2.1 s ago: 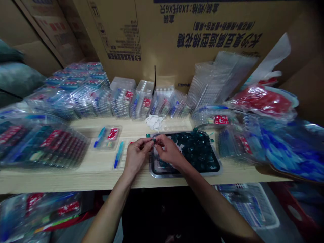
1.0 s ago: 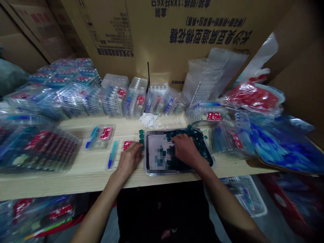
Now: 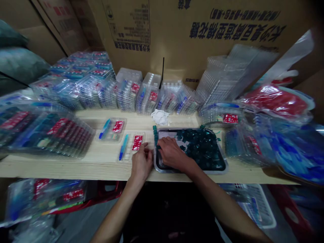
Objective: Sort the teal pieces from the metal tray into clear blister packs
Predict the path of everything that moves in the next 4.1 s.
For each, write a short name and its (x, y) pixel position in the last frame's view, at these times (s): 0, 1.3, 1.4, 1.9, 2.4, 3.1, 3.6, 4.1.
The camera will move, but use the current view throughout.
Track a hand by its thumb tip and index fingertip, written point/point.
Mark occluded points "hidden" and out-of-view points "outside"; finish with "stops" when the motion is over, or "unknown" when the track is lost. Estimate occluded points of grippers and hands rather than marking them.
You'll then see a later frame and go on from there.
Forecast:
clear blister pack with blue tube and red sachet: (131, 147) (131, 147) (131, 147) (134, 150) (133, 148) (103, 140) (3, 138) (17, 135)
skewer of teal pieces: (156, 137) (136, 132) (131, 129) (131, 147) (132, 148) (106, 139) (18, 133) (29, 131)
left hand: (150, 151)/(150, 144) (118, 139)/(124, 138) (107, 140)/(113, 140) (121, 160)/(122, 152) (127, 156)/(124, 149) (92, 149)/(86, 138) (29, 151)/(16, 137) (45, 150)/(29, 139)
right hand: (162, 150)/(159, 148) (152, 139)/(142, 133) (147, 134)/(139, 131) (136, 146)/(138, 138) (144, 151)/(141, 142) (118, 138)/(120, 136) unknown

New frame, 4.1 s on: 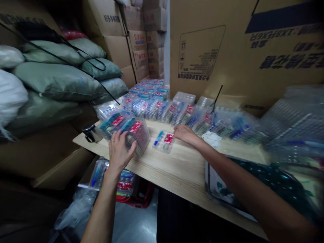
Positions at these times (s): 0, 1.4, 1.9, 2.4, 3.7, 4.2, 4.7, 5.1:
clear blister pack with blue tube and red sachet: (133, 128) hidden hidden (164, 126) stops
clear blister pack with blue tube and red sachet: (165, 141) hidden hidden (182, 153) stops
right hand: (175, 134)/(173, 134) outside outside outside (232, 170)/(227, 165) (232, 168)/(229, 166) (230, 171)/(231, 177) (224, 174)/(227, 175)

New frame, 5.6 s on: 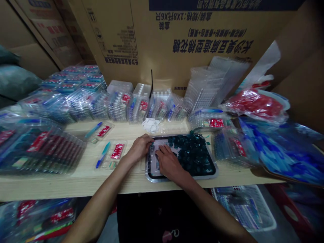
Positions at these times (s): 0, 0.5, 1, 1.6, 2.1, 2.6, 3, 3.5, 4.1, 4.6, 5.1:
skewer of teal pieces: (152, 146) (152, 147) (149, 146) (165, 148) (160, 150) (160, 157) (158, 157) (153, 156) (153, 155) (152, 147) (152, 146)
left hand: (150, 143)/(155, 143) (152, 145)/(155, 147) (146, 143)/(151, 138) (167, 147)/(165, 146) (162, 150)/(155, 144) (160, 157)/(152, 147) (158, 157)/(151, 150) (153, 155)/(148, 148) (155, 161)/(154, 155) (149, 145)/(151, 143) (147, 150)/(153, 147)
right hand: (161, 161)/(155, 154) (162, 158)/(155, 156) (173, 160)/(167, 156) (169, 152)/(167, 148) (161, 150)/(163, 153) (160, 154)/(157, 155) (162, 155)/(163, 158) (154, 156)/(157, 158) (153, 155)/(157, 157) (159, 165)/(154, 161) (160, 163)/(156, 161)

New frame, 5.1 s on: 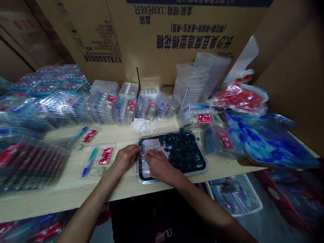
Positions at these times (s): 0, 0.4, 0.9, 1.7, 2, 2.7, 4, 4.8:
skewer of teal pieces: (141, 148) (141, 148) (149, 150) (138, 151) (140, 150) (143, 150) (141, 152) (143, 149)
left hand: (137, 153)/(143, 150) (137, 150)/(139, 146) (151, 150)/(149, 145) (136, 156)/(135, 153) (137, 155)/(142, 151) (139, 155)/(143, 154) (137, 158)/(140, 154) (137, 160)/(145, 157)
right hand: (151, 165)/(146, 163) (162, 143)/(163, 141) (152, 154)/(147, 146) (147, 158)/(144, 159) (150, 166)/(147, 164) (164, 141)/(160, 137) (152, 166)/(149, 167) (168, 140)/(166, 138)

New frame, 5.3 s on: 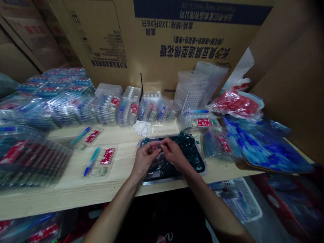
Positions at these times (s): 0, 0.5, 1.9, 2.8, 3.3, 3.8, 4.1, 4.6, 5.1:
clear blister pack with blue tube and red sachet: (101, 161) (101, 161) (101, 161) (101, 161) (101, 161) (101, 161) (102, 166) (112, 160) (71, 158)
skewer of teal pieces: (151, 144) (146, 146) (142, 150) (140, 154) (140, 154) (101, 150) (94, 165) (107, 162) (59, 162)
left hand: (163, 149)/(161, 144) (152, 153)/(148, 156) (128, 157)/(128, 154) (140, 167)/(141, 167) (129, 168)/(133, 162) (63, 167)/(75, 163) (81, 170)/(84, 165) (101, 170)/(100, 160) (34, 179)/(41, 164)
right hand: (161, 146)/(161, 148) (149, 150)/(151, 154) (150, 165)/(146, 164) (150, 165)/(143, 165) (160, 167)/(143, 156) (116, 152)/(111, 150) (101, 160)/(105, 155) (116, 158)/(117, 147) (79, 157)/(81, 155)

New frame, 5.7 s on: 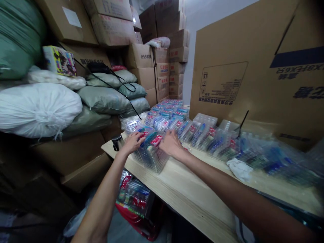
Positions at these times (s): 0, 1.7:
left hand: (145, 139)/(145, 136) (141, 144)/(142, 137)
right hand: (156, 142)/(158, 135) (162, 156)/(161, 154)

